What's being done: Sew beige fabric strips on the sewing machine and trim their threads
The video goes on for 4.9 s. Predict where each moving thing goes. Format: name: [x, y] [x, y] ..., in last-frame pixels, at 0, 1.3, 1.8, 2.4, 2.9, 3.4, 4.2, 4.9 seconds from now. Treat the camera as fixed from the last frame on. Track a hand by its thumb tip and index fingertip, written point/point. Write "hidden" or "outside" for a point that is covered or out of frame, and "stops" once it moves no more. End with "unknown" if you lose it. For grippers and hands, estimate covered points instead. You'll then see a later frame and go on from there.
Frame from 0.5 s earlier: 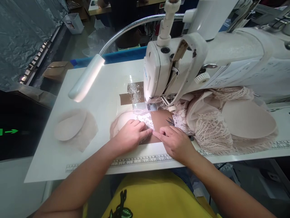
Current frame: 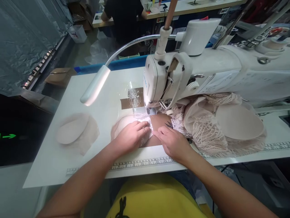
beige fabric cup with lace trim: [131, 130] [133, 127] [130, 115] [129, 111] [128, 112] [134, 128] [134, 131] [135, 132]
left hand: [145, 134]/[152, 129] [138, 125]/[148, 117] [140, 119]/[147, 112] [141, 118]/[148, 113] [140, 116]/[143, 111] [145, 124]/[145, 121] [146, 124]/[148, 117] [148, 125]/[150, 117]
right hand: [163, 137]/[153, 133] [163, 133]/[156, 132] [158, 125]/[151, 123] [157, 122]/[148, 117] [156, 120]/[149, 116] [159, 120]/[151, 118] [156, 122]/[149, 119] [157, 122]/[150, 121]

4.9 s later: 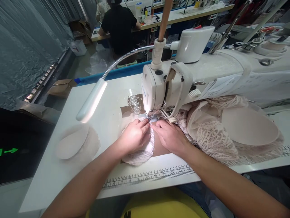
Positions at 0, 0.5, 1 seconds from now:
beige fabric cup with lace trim: [137, 141] [136, 139] [136, 133]

